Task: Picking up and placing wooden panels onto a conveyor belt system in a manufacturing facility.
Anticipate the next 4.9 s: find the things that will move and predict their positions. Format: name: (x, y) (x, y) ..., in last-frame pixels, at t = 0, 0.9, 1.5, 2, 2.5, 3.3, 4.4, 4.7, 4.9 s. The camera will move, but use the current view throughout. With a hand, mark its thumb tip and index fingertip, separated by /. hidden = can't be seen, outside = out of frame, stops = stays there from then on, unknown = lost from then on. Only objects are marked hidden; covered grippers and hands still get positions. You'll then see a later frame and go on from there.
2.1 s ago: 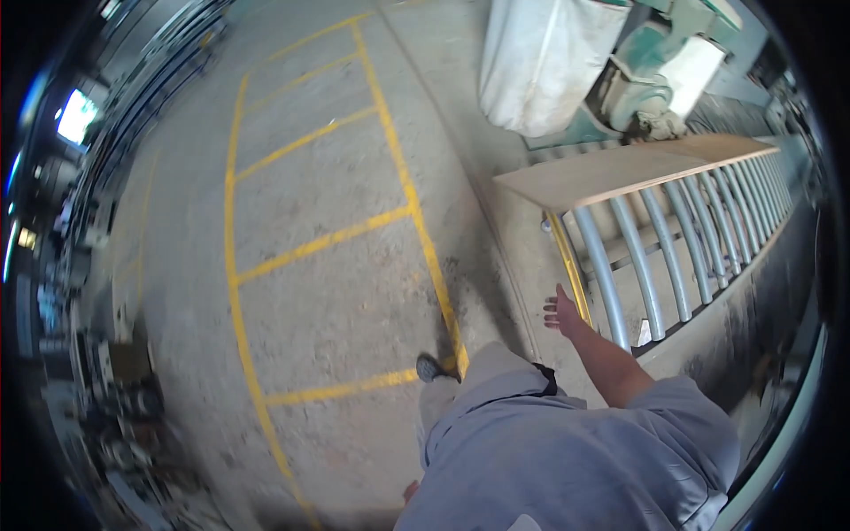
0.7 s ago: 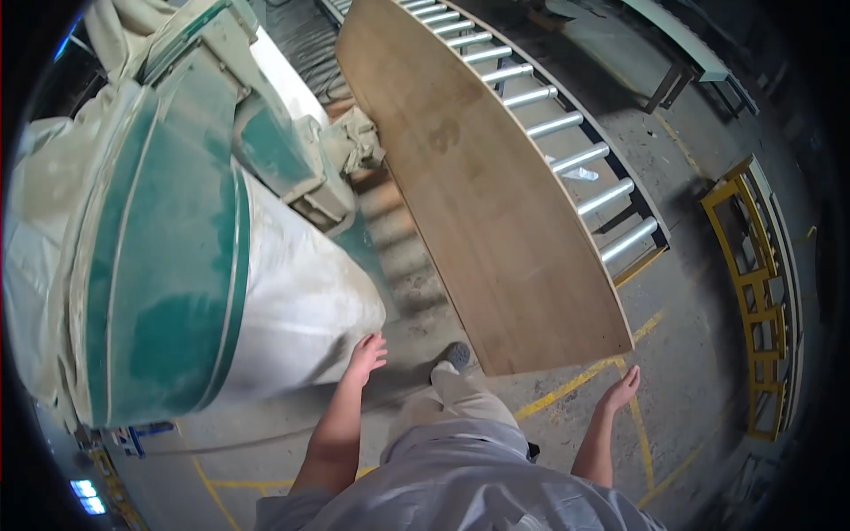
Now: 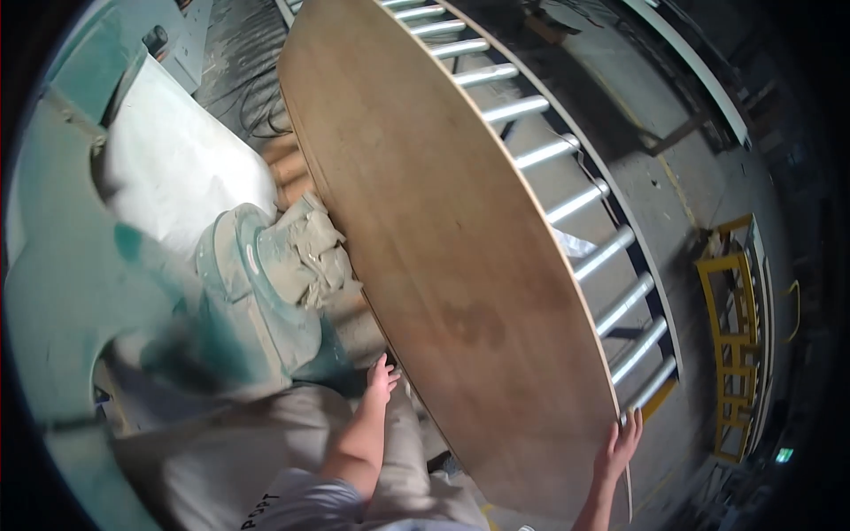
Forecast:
large plywood panel stack: (432, 226) (447, 190) (451, 217) (427, 197) (381, 225) (487, 189) (503, 264) stops
left hand: (380, 351)/(381, 358) (377, 308)/(403, 309) (377, 294)/(410, 295) (357, 260)/(381, 262) (374, 259)/(397, 252) (369, 257)/(392, 268) (339, 337)/(339, 332) (330, 370)/(328, 366) (376, 392)/(372, 378)
right hand: (617, 422)/(627, 413) (692, 329)/(706, 357) (702, 263)/(716, 284) (695, 247)/(719, 303) unknown

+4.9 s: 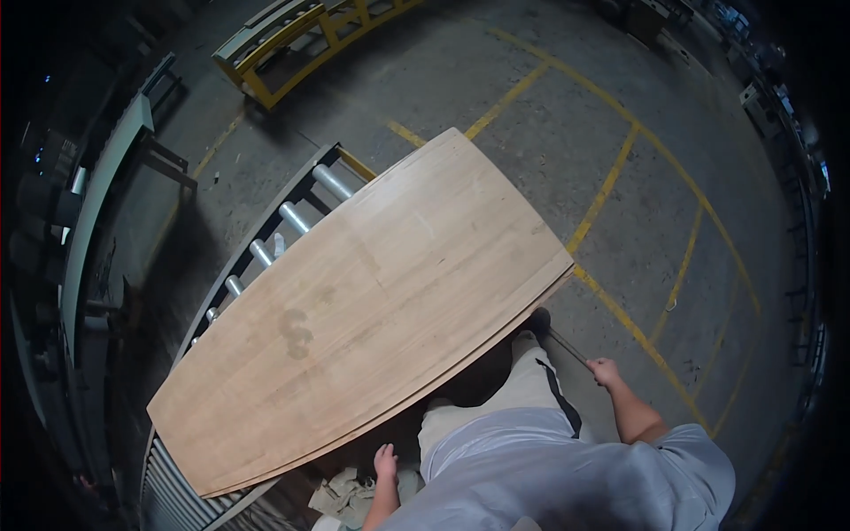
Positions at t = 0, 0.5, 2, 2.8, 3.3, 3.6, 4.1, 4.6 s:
large plywood panel stack: (292, 358) (292, 358) (283, 341) (240, 309) (264, 312) (264, 314) (232, 307) (221, 354)
left hand: (391, 443)/(388, 442) (480, 270)/(453, 290) (483, 174)/(488, 171) (403, 105)/(406, 114) (389, 62)/(392, 75) (371, 61)/(376, 70) (380, 35)/(392, 30) (422, 36)/(425, 32)
right hand: (588, 363)/(591, 368) (667, 312)/(664, 315) (426, 15)/(427, 18) (245, 123)/(248, 125) (202, 227)/(218, 228) (199, 238)/(209, 245) (143, 250)/(150, 246) (118, 313)/(132, 311)

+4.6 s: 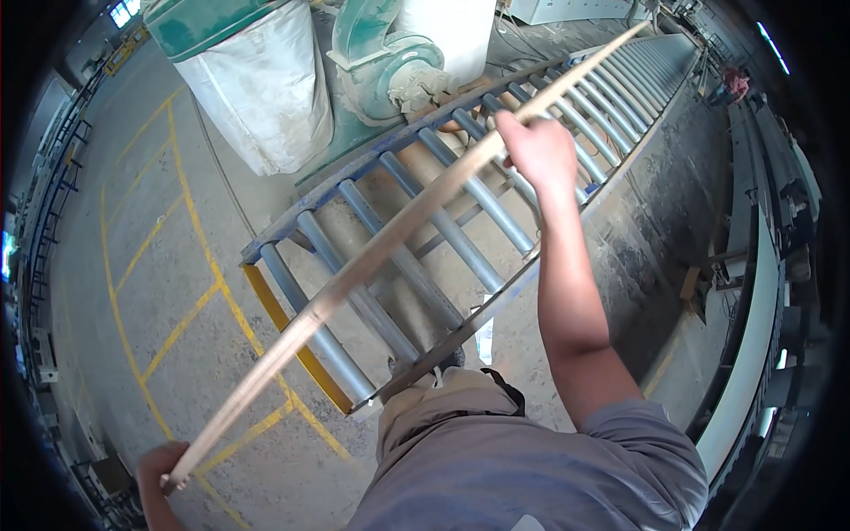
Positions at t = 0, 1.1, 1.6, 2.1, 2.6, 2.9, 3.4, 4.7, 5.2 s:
large plywood panel stack: (465, 173) (408, 157) (404, 175) (425, 194) (420, 179) (420, 172) (499, 221) (501, 221) (507, 200)
left hand: (182, 443)/(188, 455) (197, 317)/(167, 347) (224, 283)/(181, 322) (242, 315)/(196, 345) (228, 306)/(186, 344) (236, 299)/(194, 326) (336, 404)/(300, 409) (420, 371)/(419, 358) (461, 327)/(459, 318)
right hand: (507, 119)/(514, 147) (467, 55)/(492, 50) (469, 25)/(484, 32) (510, 24)/(513, 39) (483, 24)/(495, 39) (488, 27)/(499, 30) (599, 86)/(579, 85) (585, 234)/(572, 240) (590, 207)/(581, 212)

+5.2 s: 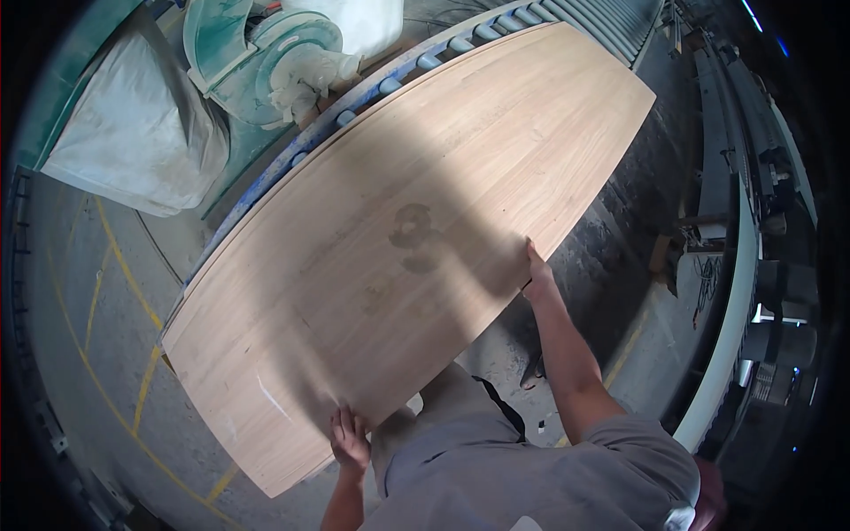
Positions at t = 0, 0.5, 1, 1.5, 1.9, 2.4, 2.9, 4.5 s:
large plywood panel stack: (432, 206) (427, 189) (453, 171) (483, 160) (453, 148) (493, 130) stops
left hand: (360, 424)/(356, 416) (374, 410)/(372, 401) (389, 421)/(377, 402) (348, 425)/(345, 416) (402, 372)/(401, 363) (508, 312)/(504, 305) (543, 248)/(541, 244) (661, 213)/(655, 217)
right hand: (529, 241)/(518, 243) (529, 229)/(516, 231) (515, 291)/(532, 290) (507, 415)/(509, 416) (528, 421)/(522, 427) (630, 329)/(624, 329) (645, 208)/(640, 212) (591, 85)/(589, 83)

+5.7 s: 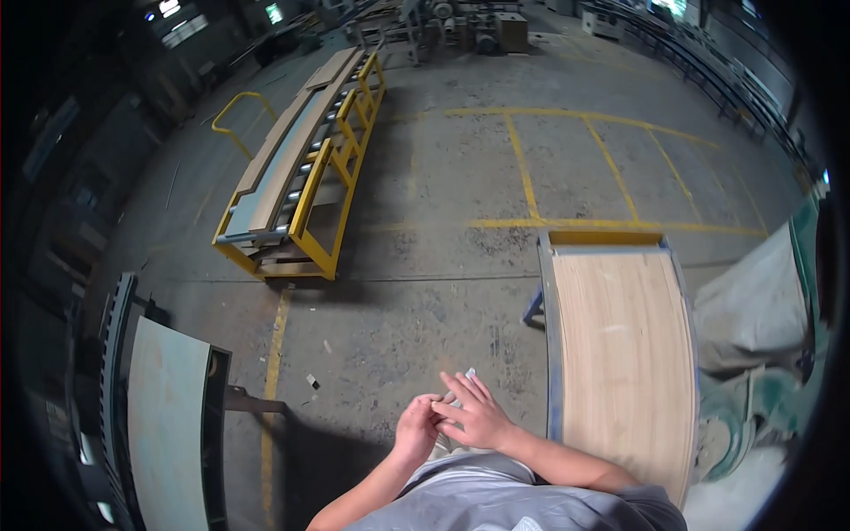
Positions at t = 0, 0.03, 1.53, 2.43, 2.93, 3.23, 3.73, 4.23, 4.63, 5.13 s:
short thick wooden panel: (332, 66) (332, 66) (332, 66) (332, 66) (332, 66) (332, 66) (338, 66) (339, 72) (340, 68) (348, 55)
left hand: (422, 400)/(439, 398) (415, 388)/(431, 385) (379, 53)/(387, 55) (359, 81)/(359, 84) (342, 81)/(342, 85) (356, 69)/(358, 73) (345, 70)/(344, 74) (315, 91)/(321, 97) (315, 78)/(320, 84) (333, 51)/(337, 58)
right hand: (445, 429)/(437, 406) (438, 414)/(430, 392) (423, 106)/(428, 111) (416, 50)/(417, 53) (386, 51)/(388, 53) (358, 51)/(360, 52) (348, 51)/(350, 51) stops

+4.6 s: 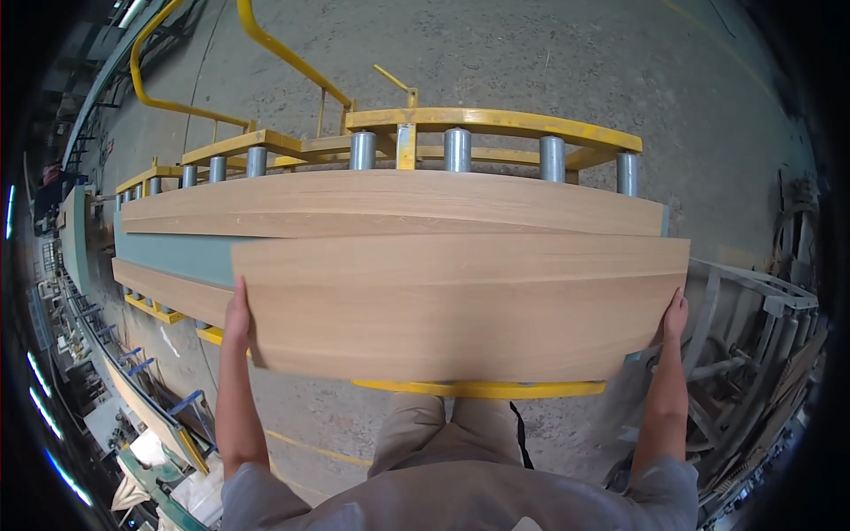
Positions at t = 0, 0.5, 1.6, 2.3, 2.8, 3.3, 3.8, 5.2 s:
short thick wooden panel: (465, 305) (475, 387) (325, 504) (233, 508) (195, 504) (167, 473) (164, 457) (152, 445)
left hand: (240, 278)/(255, 284) (228, 418)/(243, 403) outside outside outside (193, 515)/(199, 512) (191, 486)/(198, 485) (164, 449)/(165, 448)
right hand: (681, 288)/(674, 296) (687, 276)/(677, 287) (401, 160)/(431, 137) (126, 370)/(125, 352) (128, 410)/(130, 400) (131, 403)/(139, 395) (139, 403)/(145, 397) (163, 458)/(162, 454)

